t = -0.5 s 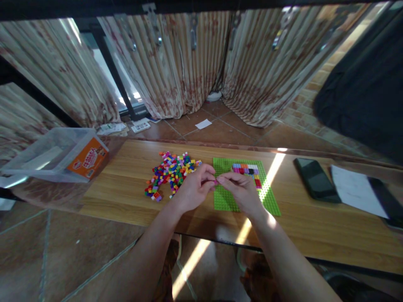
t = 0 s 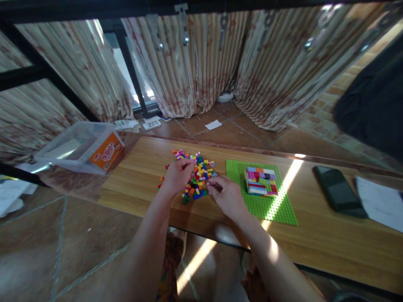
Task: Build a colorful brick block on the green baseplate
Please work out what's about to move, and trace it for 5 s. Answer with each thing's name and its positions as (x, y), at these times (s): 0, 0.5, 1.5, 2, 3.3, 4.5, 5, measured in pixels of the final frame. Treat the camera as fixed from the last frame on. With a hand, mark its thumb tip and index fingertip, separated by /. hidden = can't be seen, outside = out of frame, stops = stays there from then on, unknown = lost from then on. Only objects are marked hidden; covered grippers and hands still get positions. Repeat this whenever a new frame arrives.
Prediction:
small magenta brick: hidden hidden hidden (204, 182) (217, 175) (253, 179) (253, 179)
left hand: (193, 165)/(194, 168) (193, 176)/(199, 178) (198, 175)/(200, 183) (200, 176)/(199, 185) (221, 172)/(215, 180) (250, 183)/(253, 177) (250, 183)/(252, 178)
right hand: (210, 186)/(207, 186) (212, 185)/(207, 184) (206, 184)/(206, 183) (207, 183)/(206, 182) (219, 177)/(214, 175) (257, 175)/(254, 175) (258, 176)/(254, 176)

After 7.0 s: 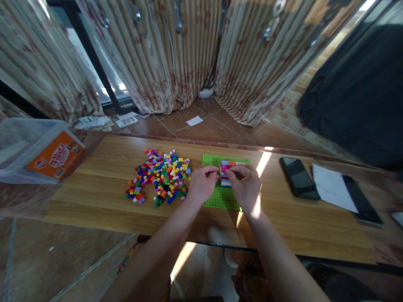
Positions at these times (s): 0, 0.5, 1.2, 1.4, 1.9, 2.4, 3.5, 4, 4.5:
left hand: (215, 173)/(220, 170) (218, 174)/(220, 173) (220, 173)/(224, 168) (218, 172)/(223, 168) (221, 172)/(224, 172) (223, 172)/(227, 173) (222, 176)/(227, 166) (223, 180)/(230, 171) (220, 178)/(226, 162)
right hand: (228, 169)/(229, 170) (226, 169)/(226, 172) (237, 167)/(232, 171) (239, 166)/(233, 170) (245, 165)/(240, 170) (243, 167)/(238, 171) (236, 172)/(232, 168) (236, 173)/(228, 174) (250, 169)/(247, 164)

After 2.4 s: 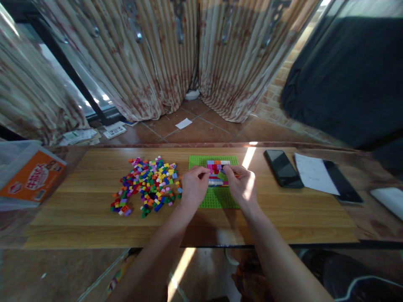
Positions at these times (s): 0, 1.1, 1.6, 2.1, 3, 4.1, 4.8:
small dark green brick: hidden hidden hidden hidden (167, 203) (175, 184) hidden
left hand: (208, 173)/(212, 173) (207, 177)/(211, 166) (209, 181)/(215, 171) (205, 179)/(209, 163) (125, 160)/(125, 154) (174, 186)/(175, 191) (161, 179)/(165, 177)
right hand: (226, 166)/(222, 170) (221, 172)/(217, 168) (220, 172)/(213, 174) (231, 167)/(229, 162) (172, 202)/(168, 198) (172, 190)/(171, 185) (170, 197)/(164, 195)

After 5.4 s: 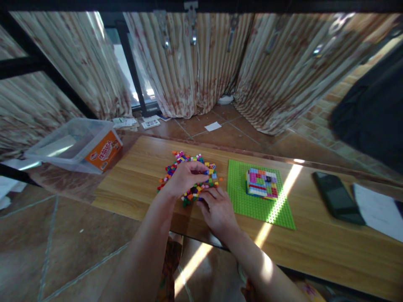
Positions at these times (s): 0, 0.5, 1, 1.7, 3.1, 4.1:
small blue brick: (200, 199) (215, 182) (221, 184) (219, 185) (269, 177) hidden
left hand: (212, 180)/(210, 174) (205, 175)/(206, 175) (212, 190)/(213, 187) (219, 188)/(216, 191) (217, 193)/(215, 193) (206, 176)/(208, 178)
right hand: (200, 201)/(198, 199) (219, 188)/(215, 184) (222, 187)/(220, 182) (222, 188)/(216, 184) (273, 179)/(271, 178) (266, 175)/(269, 172)

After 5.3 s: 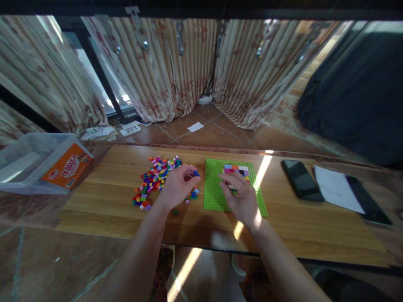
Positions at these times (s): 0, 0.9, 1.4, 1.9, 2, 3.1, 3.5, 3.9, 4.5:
small blue brick: (196, 174) (250, 175) (241, 176) stops
left hand: (199, 178)/(198, 173) (215, 179)/(214, 184) (215, 180)/(215, 184) (211, 178)/(211, 182) (209, 178)/(210, 182) (141, 154)/(147, 159) (127, 155)/(133, 160) (120, 157)/(126, 162) (117, 157)/(123, 162)
right hand: (225, 181)/(218, 176) (254, 177)/(251, 176) (243, 177)/(244, 176) (247, 170)/(250, 166) (242, 171)/(247, 167) (194, 195)/(190, 195) (161, 206)/(160, 198) (178, 193)/(174, 189) (152, 208)/(150, 205)

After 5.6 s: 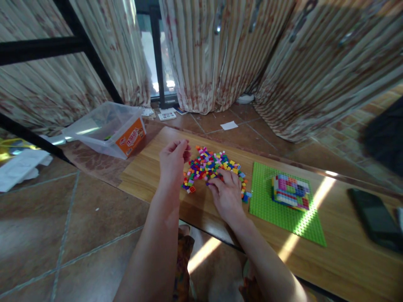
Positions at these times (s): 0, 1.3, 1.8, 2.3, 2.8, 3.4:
small purple brick: (207, 183) (240, 177) (244, 178) (269, 179) (316, 191) (308, 189)
left hand: (189, 142)/(189, 144) (241, 177)/(235, 187) (242, 178)/(237, 186) (228, 181)/(216, 189) (228, 180)/(217, 187) (228, 179)/(216, 185)
right hand: (211, 184)/(208, 183) (238, 180)/(233, 175) (246, 183)/(241, 182) (276, 183)/(270, 178) (321, 192)/(315, 192) (309, 190)/(306, 188)

